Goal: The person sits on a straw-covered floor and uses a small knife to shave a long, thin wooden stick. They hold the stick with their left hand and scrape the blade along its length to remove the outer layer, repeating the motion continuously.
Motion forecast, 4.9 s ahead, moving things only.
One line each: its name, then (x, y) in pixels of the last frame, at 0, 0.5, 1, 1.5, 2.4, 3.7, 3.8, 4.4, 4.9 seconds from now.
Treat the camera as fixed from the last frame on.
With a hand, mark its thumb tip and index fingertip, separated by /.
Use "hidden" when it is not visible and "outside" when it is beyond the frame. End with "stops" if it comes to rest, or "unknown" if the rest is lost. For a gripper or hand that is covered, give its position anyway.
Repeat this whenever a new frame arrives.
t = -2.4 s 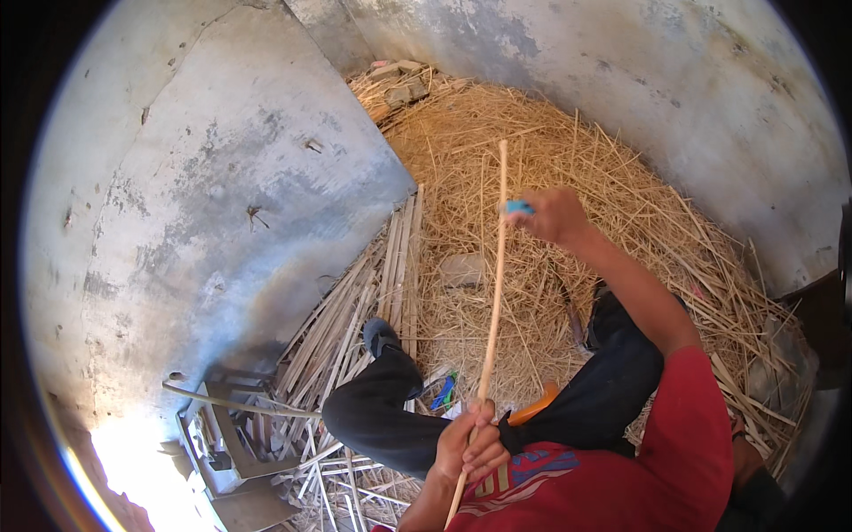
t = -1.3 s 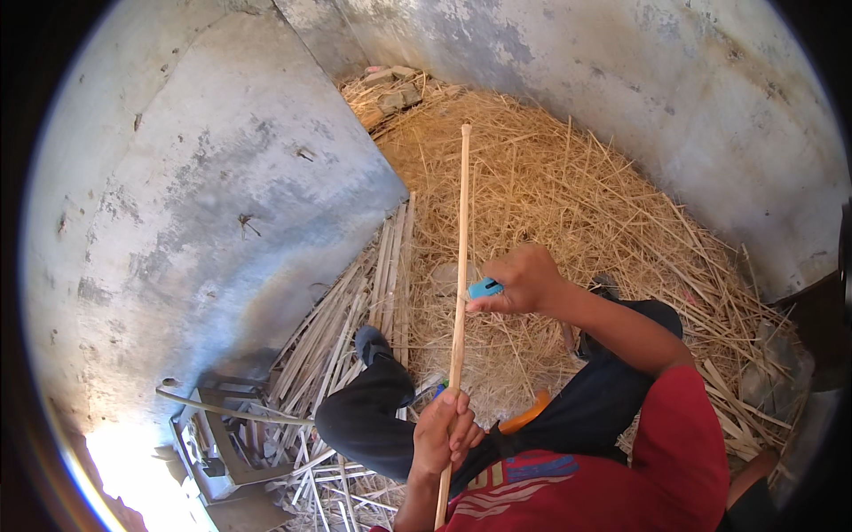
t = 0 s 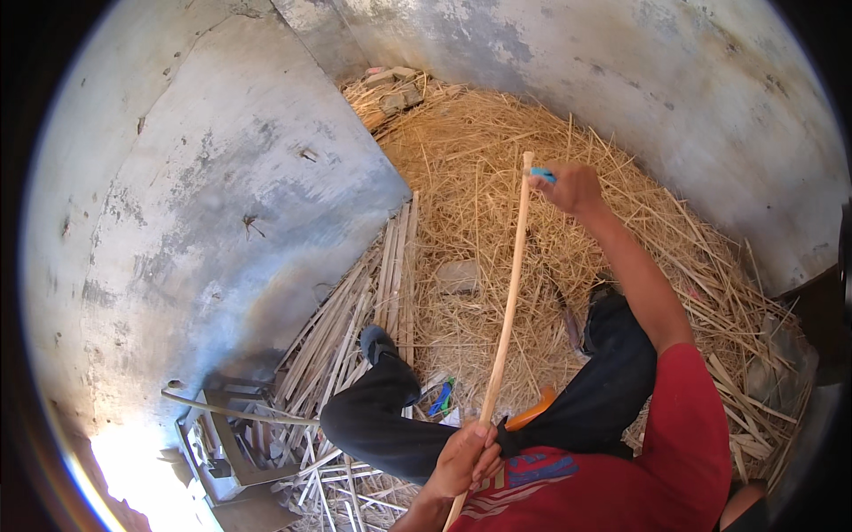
long thin wooden stick: (506, 339) (445, 329) (464, 321) (475, 330) (517, 340) (488, 322) (488, 322) (480, 328) (499, 336)
small blue utility knife: (543, 174) (529, 228) (485, 315) (500, 256) (568, 167) (516, 256) (514, 258) (503, 263) (535, 201)
left hand: (478, 423)/(487, 445) (438, 400)/(456, 413) (455, 387)/(471, 404) (465, 398)/(479, 413) (485, 443)/(492, 461) (477, 396)/(477, 367) (477, 396)/(476, 367) (491, 413)/(473, 378) (501, 428)/(481, 391)
right hand: (528, 186)/(556, 187) (513, 237)/(528, 234) (473, 339)/(508, 309) (485, 272)/(516, 262) (553, 179)/(579, 178) (497, 291)/(533, 270) (495, 292)/(532, 272) (488, 278)/(521, 266) (518, 213)/(548, 220)

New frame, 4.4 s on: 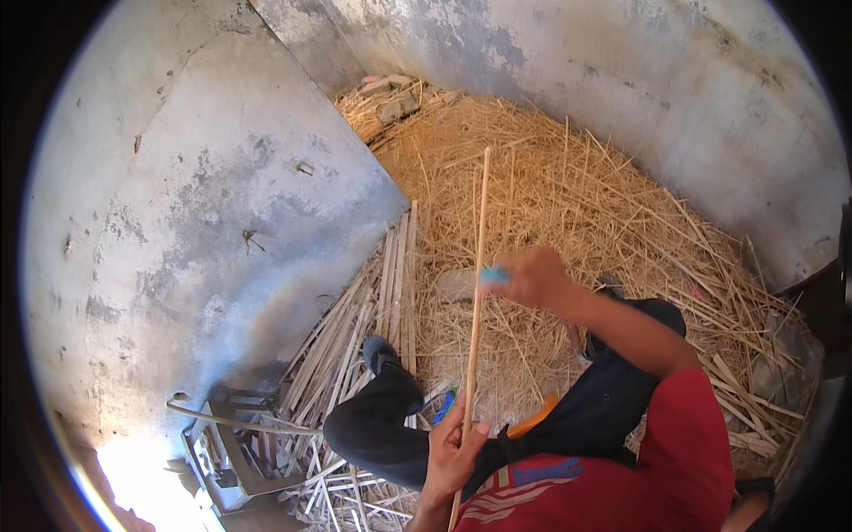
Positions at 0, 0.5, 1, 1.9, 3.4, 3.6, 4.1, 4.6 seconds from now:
long thin wooden stick: (474, 342) (493, 349) (460, 343) (462, 331) (488, 355) (496, 367) (481, 372) (476, 356)
small blue utility knife: (495, 275) (526, 210) (499, 305) (484, 321) (525, 207) (544, 195) (599, 174) (512, 218)
left hand: (486, 426)/(468, 390) (497, 440)/(477, 403) (462, 421)/(454, 393) (468, 402)/(452, 369) (479, 446)/(467, 414) (483, 455)/(475, 425) (470, 464)/(461, 436) (469, 445)/(457, 418)
right hand: (480, 292)/(514, 278) (508, 224)/(541, 229) (490, 321)/(513, 298) (471, 327)/(506, 299) (508, 223)/(539, 221) (527, 207)/(558, 206) (584, 183)/(608, 202) (513, 225)/(533, 223)

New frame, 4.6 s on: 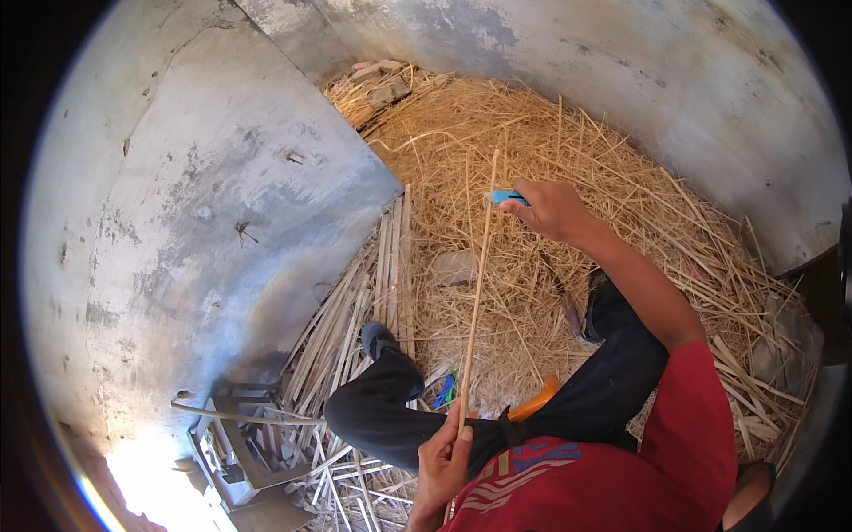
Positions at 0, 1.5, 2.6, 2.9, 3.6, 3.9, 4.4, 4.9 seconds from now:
long thin wooden stick: (473, 338) (473, 336) (494, 341) (503, 351) (458, 338) (486, 337) (452, 348) (458, 314)
small blue utility knife: (507, 197) (497, 219) (528, 172) (547, 176) (549, 159) (525, 182) (516, 209) (504, 243)
left hand: (468, 429)/(455, 401) (472, 408)/(461, 377) (487, 427)/(480, 396) (489, 443)/(484, 412) (462, 434)/(454, 404) (478, 438)/(468, 409) (461, 460)/(457, 434) (450, 395)/(460, 365)
right hand: (508, 203)/(529, 201) (481, 253)/(515, 241) (514, 184)/(541, 184) (534, 186)/(563, 178) (539, 158)/(565, 172) (516, 188)/(544, 190) (624, 128)/(633, 148) (490, 259)/(509, 249)

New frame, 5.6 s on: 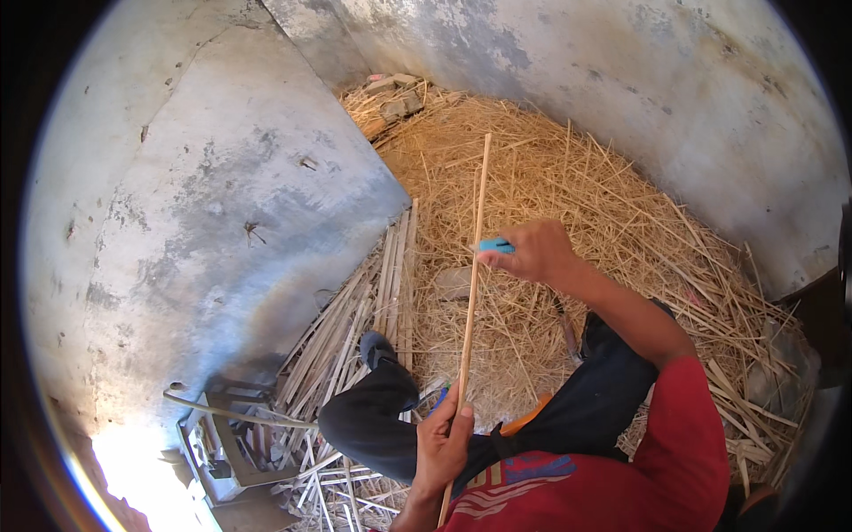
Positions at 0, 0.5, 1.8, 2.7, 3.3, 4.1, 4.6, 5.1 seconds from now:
long thin wooden stick: (469, 332) (466, 338) (487, 348) (477, 352) (451, 370) (499, 305) (456, 307) (473, 316)
small blue utility knife: (495, 246) (489, 277) (521, 204) (504, 219) (609, 191) (465, 327) (485, 300) (496, 298)
left hand: (468, 409)/(458, 381) (476, 408)/(457, 377) (477, 424)/(464, 394) (477, 428)/(464, 398) (440, 459)/(438, 439) (466, 410)/(472, 382) (442, 381)/(455, 356) (466, 392)/(468, 363)
right hand: (480, 284)/(511, 266) (477, 299)/(505, 281) (494, 238)/(520, 235) (490, 233)/(521, 235) (579, 181)/(602, 205) (460, 327)/(494, 311) (471, 323)/(502, 298) (482, 317)/(517, 296)

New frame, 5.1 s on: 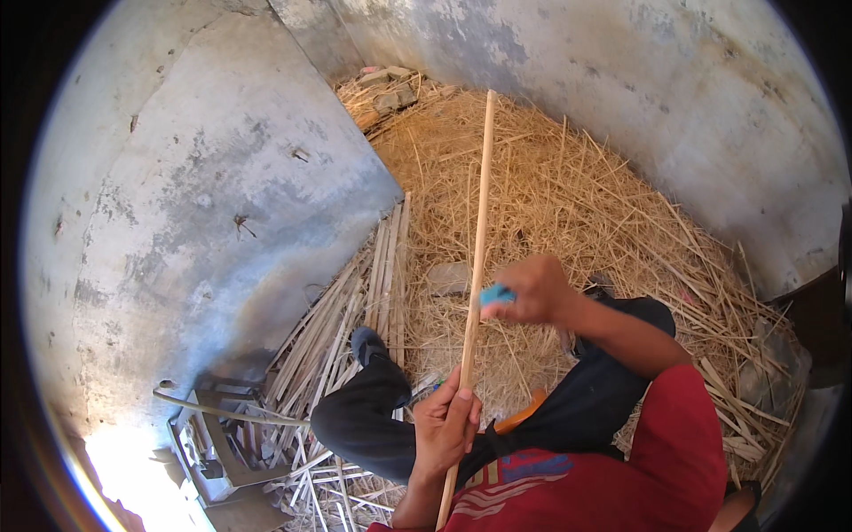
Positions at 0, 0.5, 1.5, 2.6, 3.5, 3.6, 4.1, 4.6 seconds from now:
long thin wooden stick: (473, 314) (474, 327) (475, 333) (450, 331) (475, 319) (471, 319) (503, 334) (459, 323)
small blue utility knife: (497, 295) (500, 260) (505, 235) (558, 190) (507, 221) (497, 249) (544, 175) (557, 182)
left hand: (466, 392)/(467, 362) (468, 399)/(465, 371) (472, 406)/(463, 380) (449, 412)/(449, 387) (465, 403)/(464, 377) (462, 403)/(462, 377) (480, 429)/(482, 401) (447, 410)/(457, 387)
right hand: (482, 315)/(517, 293) (482, 288)/(501, 271) (483, 263)/(514, 254) (547, 189)/(558, 199) (487, 250)/(523, 238) (480, 273)/(514, 257) (527, 182)/(555, 195) (549, 188)/(559, 206)

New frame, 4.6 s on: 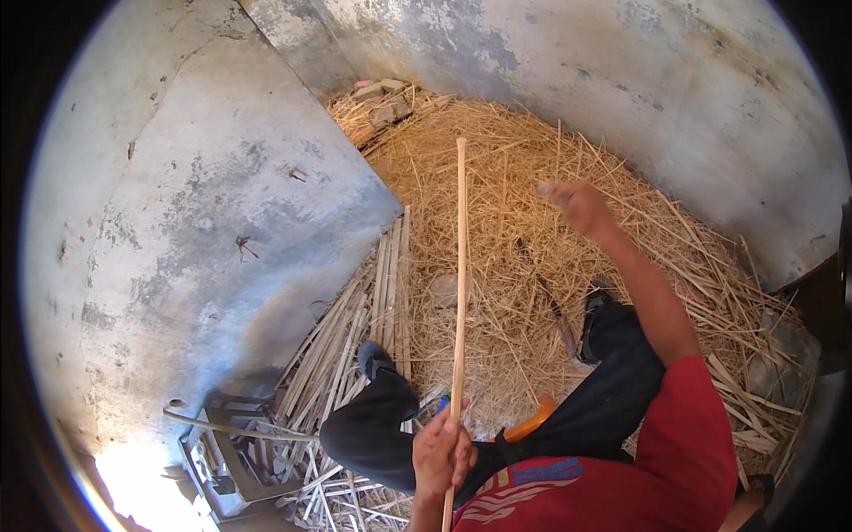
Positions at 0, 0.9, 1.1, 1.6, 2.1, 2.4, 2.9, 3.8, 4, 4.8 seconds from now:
long thin wooden stick: (459, 336) (463, 340) (466, 341) (480, 350) (521, 365) (453, 358) (458, 339) (508, 362) (477, 367) (467, 343)
small blue utility knife: (552, 190) (483, 316) (487, 306) (501, 246) (521, 226) (533, 215) (480, 321) (553, 175) (545, 187) (496, 256)
left hand: (451, 423)/(460, 399) (456, 405)/(464, 376) (455, 403)/(463, 374) (465, 430)/(472, 400) (476, 480)/(484, 450) (449, 433)/(446, 404) (455, 424)/(452, 392) (486, 459)/(487, 428) (465, 464)/(464, 435) (461, 429)/(453, 397)
right hand: (543, 197)/(556, 213) (477, 325)/(508, 298) (476, 334)/(508, 300) (493, 249)/(516, 242) (544, 186)/(570, 194) (524, 221)/(534, 221) (471, 339)/(489, 304) (555, 172)/(570, 178) (591, 163)/(610, 188) (478, 292)/(511, 274)

